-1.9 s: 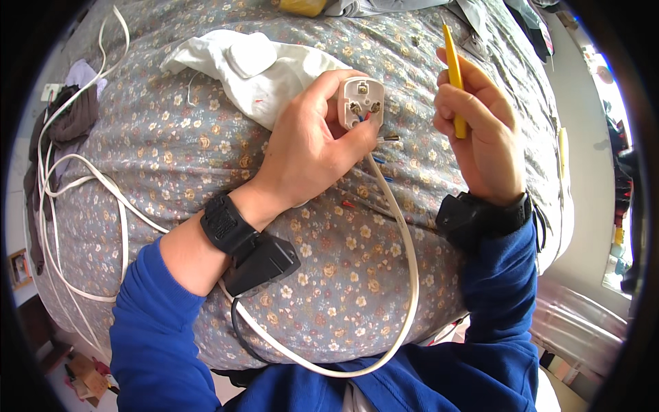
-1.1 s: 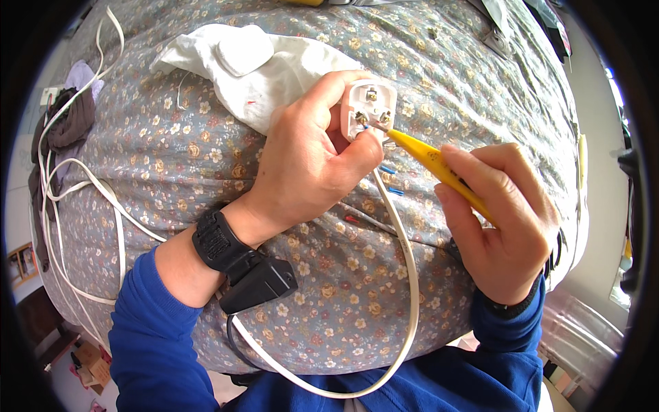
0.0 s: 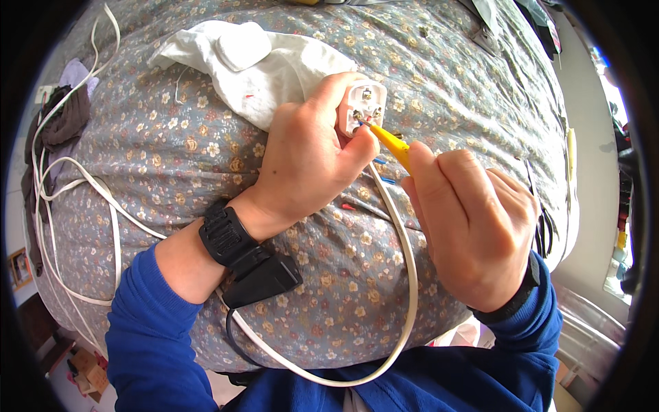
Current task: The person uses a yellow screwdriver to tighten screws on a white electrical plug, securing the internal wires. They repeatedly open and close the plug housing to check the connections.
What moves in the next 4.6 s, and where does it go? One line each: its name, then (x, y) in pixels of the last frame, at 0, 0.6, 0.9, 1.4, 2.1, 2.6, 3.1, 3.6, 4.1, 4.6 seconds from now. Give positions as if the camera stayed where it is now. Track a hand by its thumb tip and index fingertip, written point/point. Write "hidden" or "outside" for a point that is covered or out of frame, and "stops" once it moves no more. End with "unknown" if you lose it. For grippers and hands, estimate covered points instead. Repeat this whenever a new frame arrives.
white electrical plug: (364, 106) (364, 101) (365, 100) (365, 100) (366, 98) (367, 99) (364, 102) (363, 101) (359, 91) (345, 77)
yellow screwdriver: (396, 149) (395, 138) (397, 137) (389, 132) (392, 131) (391, 129) (389, 128) (389, 128) (453, 100) (456, 112)
left hand: (362, 128)/(363, 84) (358, 118)/(357, 79) (369, 121)/(362, 92) (369, 119)/(361, 93) (370, 121)/(354, 110) (370, 122)/(357, 105) (366, 122)/(357, 87) (365, 120)/(356, 90) (331, 71)/(358, 68) (300, 64)/(339, 51)
right hand: (422, 192)/(422, 155) (414, 165)/(414, 153) (424, 167)/(423, 148) (416, 166)/(412, 145) (431, 166)/(417, 143) (430, 165)/(415, 141) (418, 159)/(411, 142) (418, 154)/(406, 132) (459, 98)/(464, 82) (360, 153)/(362, 169)

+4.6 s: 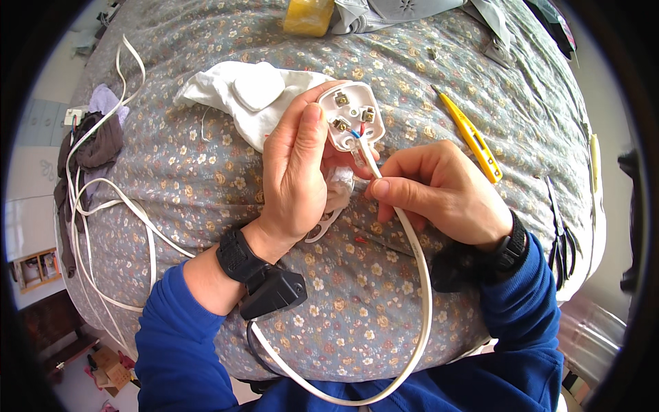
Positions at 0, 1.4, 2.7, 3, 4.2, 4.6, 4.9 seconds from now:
white electrical plug: (352, 114) (370, 125) (382, 118) (379, 122) (375, 135) (379, 135) (388, 133)
white power cable: (426, 309) (435, 304) (435, 302) (434, 301) (430, 297) (434, 302) (439, 298)
left hand: (307, 107)/(347, 86) (333, 114)/(356, 98) (372, 163)/(384, 146) (375, 168)/(384, 152) (385, 163)/(372, 116) (387, 164)/(377, 126) (393, 170)/(382, 116)
right hand: (370, 187)/(376, 201) (391, 176)/(385, 141) (400, 163)/(386, 159) (398, 168)/(386, 155) (389, 178)/(384, 160) (395, 170)/(386, 165) (405, 166)/(396, 163)

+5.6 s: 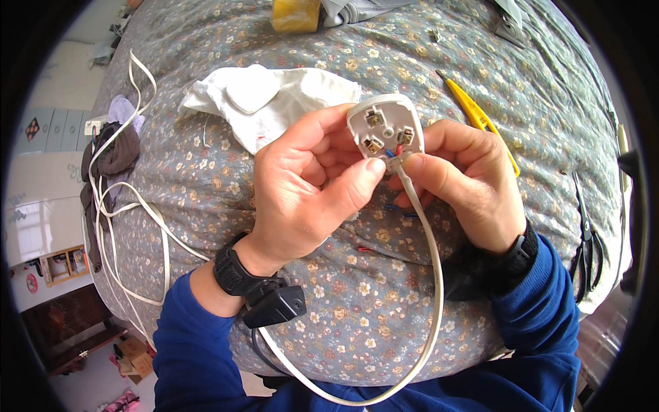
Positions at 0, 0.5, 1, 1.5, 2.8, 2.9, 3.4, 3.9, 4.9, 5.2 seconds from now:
white electrical plug: (386, 128) (385, 131) (372, 136) (372, 141) (383, 143) (377, 144) (387, 147) (430, 247) (379, 150) (380, 153)
yellow screwdriver: (477, 115) (477, 115) (477, 115) (477, 115) (477, 115) (477, 115) (479, 123) (477, 119) (458, 205) (455, 204)
white power cable: (439, 309) (430, 315) (422, 317) (419, 320) (421, 322) (420, 323) (412, 329) (423, 332) (420, 309) (421, 310)
left hand: (373, 163)/(371, 108) (369, 161)/(369, 102) (354, 153)/(359, 107) (355, 159)/(358, 114) (369, 166)/(365, 115) (366, 164)/(362, 113) (373, 175)/(371, 123) (385, 259)/(402, 266) (372, 184)/(350, 132) (374, 186)/(357, 132)
right hand: (408, 160)/(401, 162) (406, 160)/(398, 172) (390, 194)/(386, 173) (384, 196)/(385, 180) (394, 172)/(395, 159) (404, 170)/(401, 145) (487, 145)/(489, 116) (486, 145)/(490, 118) (482, 239)/(483, 203) (480, 237)/(477, 203)

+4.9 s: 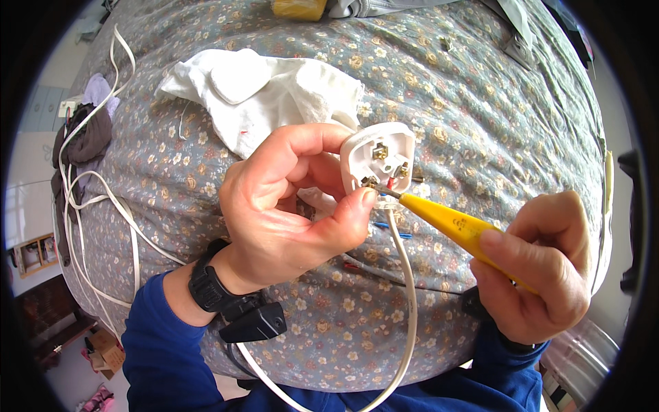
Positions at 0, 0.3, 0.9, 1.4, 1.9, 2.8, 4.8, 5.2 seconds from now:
white electrical plug: (379, 161) (379, 163) (374, 155) (372, 154) (371, 152) (367, 150) (362, 143) (366, 130)
yellow screwdriver: (460, 230) (457, 228) (450, 221) (448, 221) (442, 228) (435, 215) (413, 193) (439, 173)
white power cable: (412, 330) (412, 329) (402, 329) (397, 328) (397, 329) (400, 328) (397, 327) (402, 324)
left hand: (367, 195)/(350, 137) (369, 198)/(357, 137) (365, 184)/(361, 138) (360, 180)/(358, 142) (361, 181)/(355, 146) (359, 176)/(354, 146) (354, 167)/(346, 141) (352, 150)/(351, 116)
right hand: (475, 261)/(486, 231) (473, 259)/(480, 230) (462, 255)/(469, 223) (467, 256)/(470, 228) (456, 260)/(461, 228) (447, 232)/(456, 210) (427, 222)/(431, 184) (463, 188)/(453, 163)

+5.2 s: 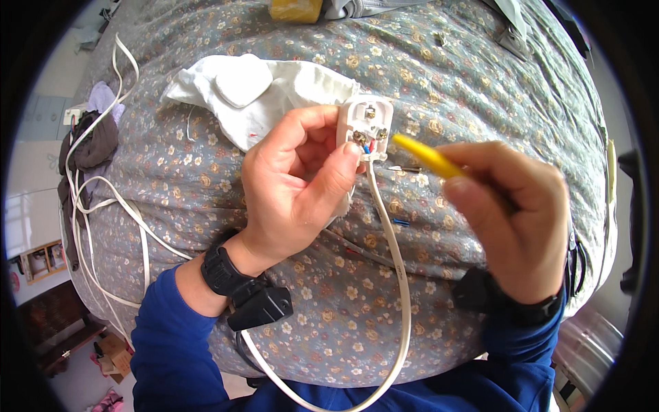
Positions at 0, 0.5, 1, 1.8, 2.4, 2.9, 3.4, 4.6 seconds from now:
white electrical plug: (366, 127) (364, 117) (396, 149) (387, 144) (391, 154) (392, 167) (393, 168) (401, 161)
yellow screwdriver: (438, 165) (492, 126) stops
white power cable: (407, 314) (412, 317) (414, 326) (421, 324) (426, 323) (433, 320) (425, 325) (419, 326)
left hand: (352, 146)/(350, 113) (347, 142)/(343, 100) (375, 185)/(361, 139) (369, 180)/(357, 109) (364, 194)/(362, 125) (379, 221)/(365, 135) (384, 200)/(375, 142) (383, 191)/(381, 144)
right hand: (461, 178)/(451, 155) (394, 195)/(408, 191) (411, 194)/(439, 182) (439, 172)/(451, 159) (421, 219)/(421, 174) (400, 222)/(418, 182) (400, 221)/(424, 194) (395, 220)/(415, 178)

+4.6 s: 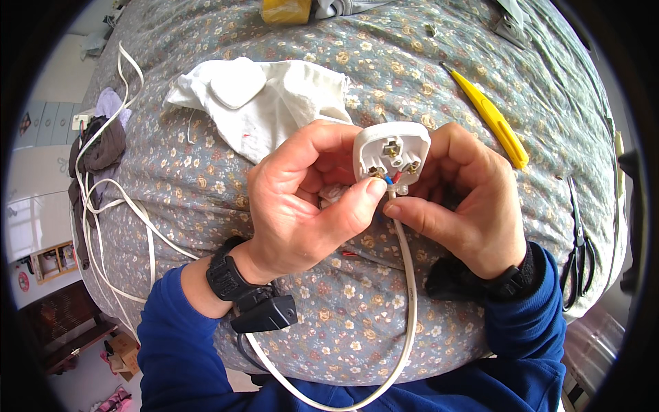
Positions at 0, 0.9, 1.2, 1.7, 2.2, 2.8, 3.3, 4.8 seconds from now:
white electrical plug: (392, 154) (385, 149) (375, 142) (380, 139) (372, 144) (380, 139) stops
left hand: (374, 185)/(370, 138) (365, 174)/(368, 129) (354, 156)/(360, 123) (361, 162)/(363, 115) (354, 157)/(358, 127) (365, 156)/(370, 130) (374, 153)/(370, 123) (365, 160)/(369, 120)
right hand: (390, 215)/(409, 172) (392, 208)/(407, 155) (390, 209)/(401, 130) (390, 204)/(396, 119) (392, 203)/(395, 124) (402, 164)/(396, 154) (403, 158)/(395, 157) (398, 163)/(399, 158)

